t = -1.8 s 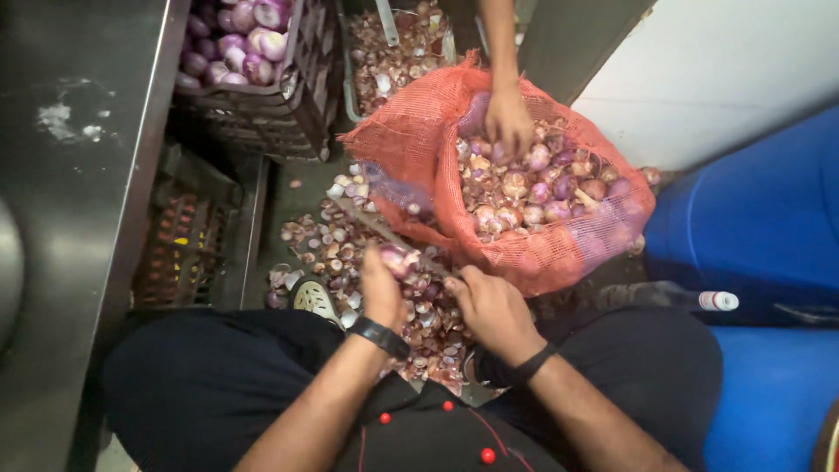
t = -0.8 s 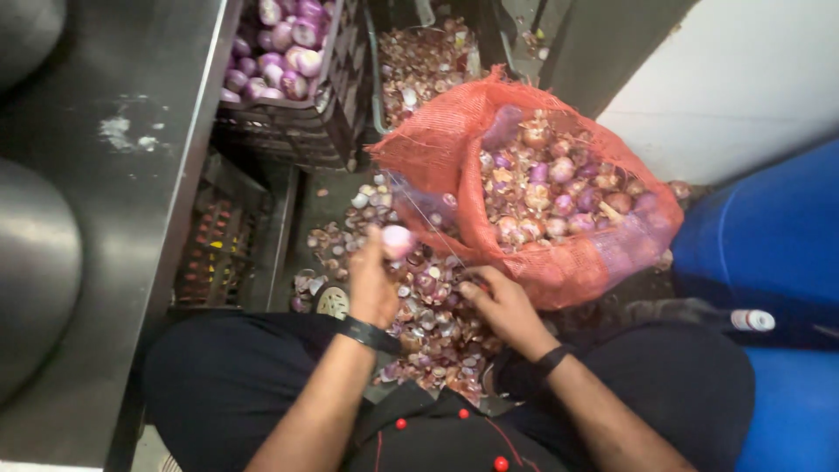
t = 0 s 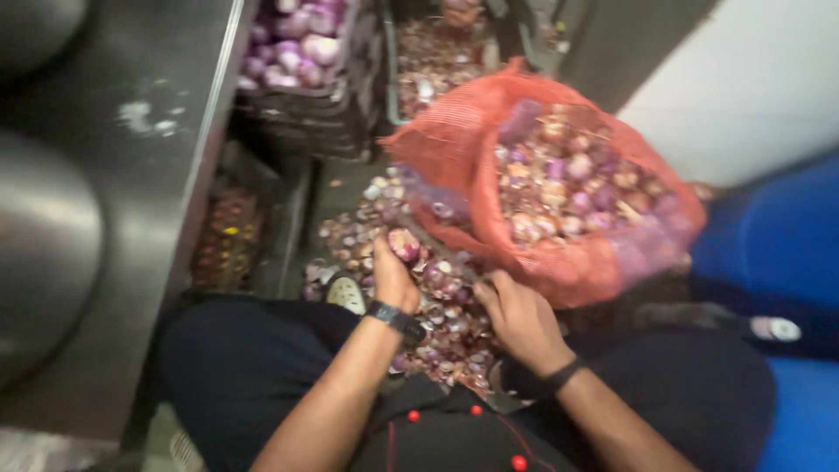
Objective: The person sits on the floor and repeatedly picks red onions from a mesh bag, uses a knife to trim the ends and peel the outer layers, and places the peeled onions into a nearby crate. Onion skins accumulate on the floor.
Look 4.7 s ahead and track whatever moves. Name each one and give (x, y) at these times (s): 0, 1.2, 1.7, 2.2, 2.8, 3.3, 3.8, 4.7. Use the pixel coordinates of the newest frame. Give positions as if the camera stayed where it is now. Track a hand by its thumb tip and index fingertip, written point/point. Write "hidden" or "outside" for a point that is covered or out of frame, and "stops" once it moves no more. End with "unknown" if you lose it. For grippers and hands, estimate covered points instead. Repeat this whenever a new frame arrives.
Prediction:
long kitchen knife: (452, 262) (458, 230) (481, 226) (489, 199) (534, 186) (544, 191) (487, 226) hidden
red onion: (402, 245) (433, 233) (460, 245) (475, 270) (474, 261) (461, 246) (408, 214) hidden
left hand: (378, 230)/(402, 234) (439, 248)/(434, 215) (450, 255)/(456, 238) (475, 285)/(475, 250) (476, 280)/(472, 258) (463, 260)/(461, 245) (405, 214)/(408, 212) (513, 198)/(519, 177)
right hand: (482, 290)/(489, 286) (499, 277)/(501, 283) (510, 266)/(511, 263) (499, 270)/(498, 253) (509, 263)/(513, 251) (515, 262)/(520, 253) (492, 284)/(501, 266) (473, 329)/(477, 326)

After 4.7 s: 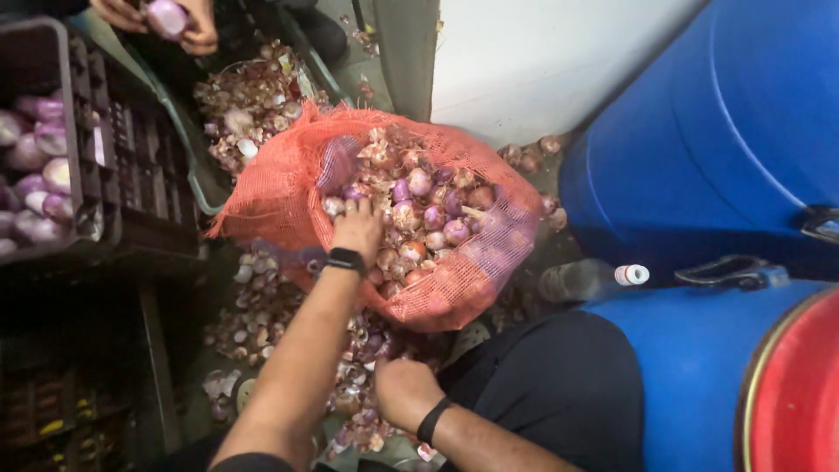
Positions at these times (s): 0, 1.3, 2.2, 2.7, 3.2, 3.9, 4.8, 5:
long kitchen knife: hidden (370, 254) (304, 349) (324, 287) (296, 348) hidden hidden hidden
red onion: hidden (307, 340) (308, 353) (340, 343) (275, 339) (342, 360) hidden hidden
left hand: (377, 230)/(375, 206) (274, 324)/(297, 316) (287, 339)/(308, 323) (311, 336)/(335, 321) (243, 332)/(268, 324) (304, 346)/(331, 342) (409, 253)/(408, 230) (406, 234)/(408, 200)
right hand: (383, 386)/(388, 378) (380, 320)/(394, 311) (358, 369)/(376, 360) (347, 359)/(346, 349) (351, 363)/(362, 354) (363, 357)/(369, 350) (378, 386)/(385, 373) (375, 394)/(375, 392)

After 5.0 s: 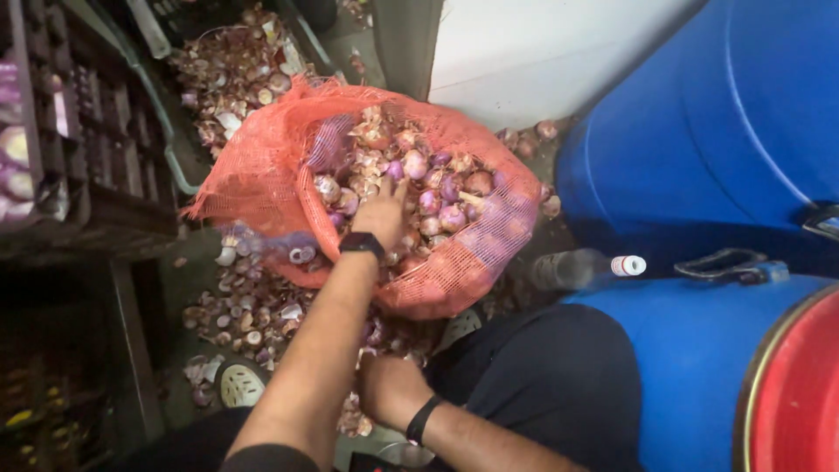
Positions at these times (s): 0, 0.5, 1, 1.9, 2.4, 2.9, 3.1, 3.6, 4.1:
long kitchen knife: hidden hidden (265, 349) hidden hidden (316, 279) (276, 347) (280, 342) (311, 269)
red onion: hidden (338, 213) (252, 308) (327, 342) (323, 330) (281, 321) (262, 313) (294, 329) (321, 334)
left hand: (398, 218)/(401, 182) (339, 223)/(336, 199) (205, 314)/(232, 295) (284, 334)/(323, 325) (304, 337)/(314, 311) (240, 324)/(267, 301) (222, 319)/(261, 298) (260, 334)/(287, 316) (311, 332)/(319, 312)
right hand: (365, 381)/(365, 379) (369, 365)/(379, 347) (338, 360)/(338, 339) (351, 323)/(356, 308) (333, 352)/(338, 316) (347, 324)/(358, 315) (333, 367)/(342, 341) (343, 361)/(349, 327) (338, 339)/(332, 323)

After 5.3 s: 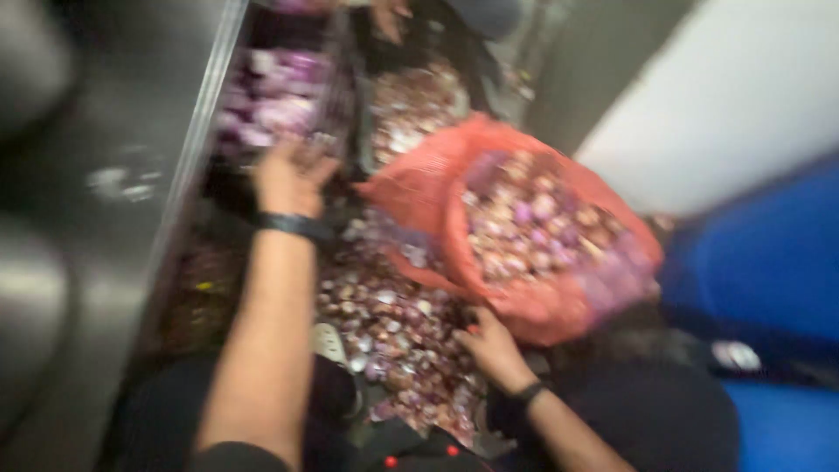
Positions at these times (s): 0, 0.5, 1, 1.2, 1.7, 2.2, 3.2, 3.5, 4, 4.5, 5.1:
long kitchen knife: hidden hidden hidden hidden (401, 304) (421, 286) (402, 306) (396, 312) (412, 283) (452, 250) (430, 248)
red onion: hidden hidden hidden (425, 227) (373, 273) (429, 313) (388, 286) (366, 276) (419, 306) (447, 309) (432, 314)
left hand: (298, 144)/(303, 139) (534, 266)/(541, 256) (545, 255)/(540, 223) (419, 224)/(432, 224) (350, 265)/(369, 265) (404, 298)/(425, 299) (362, 270)/(398, 273) (343, 260)/(367, 267) (398, 291)/(418, 292) (431, 307)/(445, 287) (423, 302)/(432, 306)
right hand: (458, 335)/(468, 312) (443, 364)/(445, 347) (448, 354)/(450, 332) (463, 329)/(471, 318) (451, 340)/(456, 325) (461, 324)/(471, 312) (476, 308)/(485, 295) (443, 347)/(455, 344) (459, 327)/(469, 330) (455, 314)/(454, 307) (451, 324)/(461, 311)

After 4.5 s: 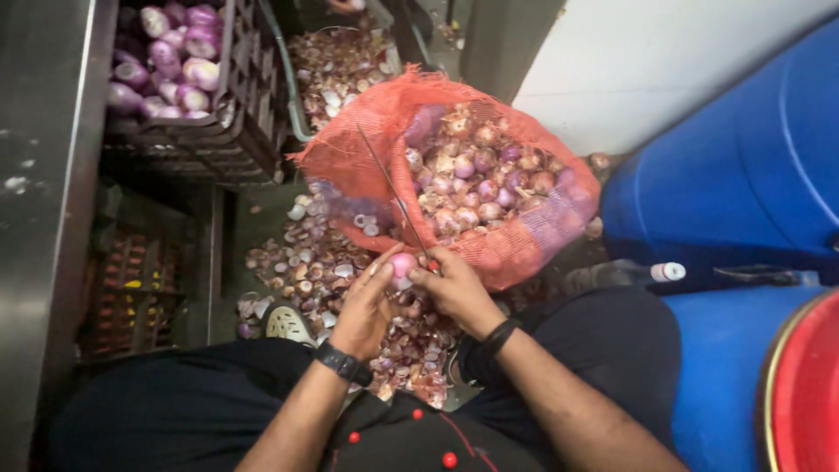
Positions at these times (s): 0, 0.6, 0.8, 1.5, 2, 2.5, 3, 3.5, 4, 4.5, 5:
long kitchen knife: (400, 207) (377, 209) (376, 212) (374, 225) (375, 217) (376, 210) (387, 201) (399, 193) (362, 244) (340, 274) (343, 305)
red onion: (402, 267) (389, 275) (398, 279) (384, 280) (383, 277) (380, 275) (392, 275) (377, 257) (389, 285) (385, 292) (403, 307)
left hand: (386, 267)/(398, 247) (379, 265)/(389, 269) (382, 268)/(396, 270) (389, 271)/(376, 275) (394, 274)/(380, 271) (390, 271)/(373, 271) (400, 276)/(396, 261) (387, 276)/(375, 233) (385, 301)/(392, 261) (387, 319)/(389, 265) (385, 328)/(399, 278)
right hand: (411, 272)/(410, 264) (409, 282)/(417, 268) (428, 261)/(431, 254) (409, 282)/(415, 276) (407, 280)/(412, 276) (405, 284)/(410, 277) (417, 267)/(418, 262) (430, 257)/(422, 260) (410, 293)/(412, 270) (405, 306)/(421, 299) (424, 327)/(445, 319)

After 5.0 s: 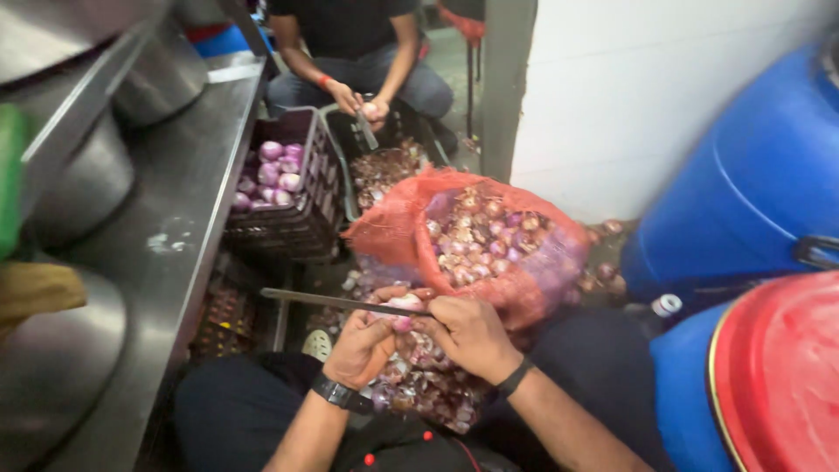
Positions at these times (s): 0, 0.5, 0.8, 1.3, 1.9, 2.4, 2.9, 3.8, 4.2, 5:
long kitchen knife: (361, 305) (398, 276) (414, 316) (388, 231) (372, 257) (376, 253) (411, 264) (404, 250) (401, 244) (403, 235)
red onion: (404, 311) (432, 311) (435, 298) (369, 251) (401, 283) (409, 263) (294, 208) hidden hidden hidden
red onion: hidden hidden hidden hidden hidden hidden hidden (483, 237) (359, 280) (417, 278)
left hand: (389, 323)/(403, 292) (417, 314)/(437, 292) (416, 302)/(435, 276) (353, 243)/(371, 238) (389, 269)/(407, 274) (398, 253)/(415, 257) (264, 199)/(291, 198) (484, 247)/(480, 223) (342, 265)/(362, 273) (398, 272)/(416, 282)
right hand: (419, 326)/(438, 322) (443, 329)/(459, 314) (442, 324)/(461, 319) (417, 264)/(428, 266) (406, 286)/(428, 285) (410, 269)/(429, 271) (430, 305)/(431, 298) (437, 353)/(438, 357) (427, 284)/(431, 288) (412, 283)/(424, 277)

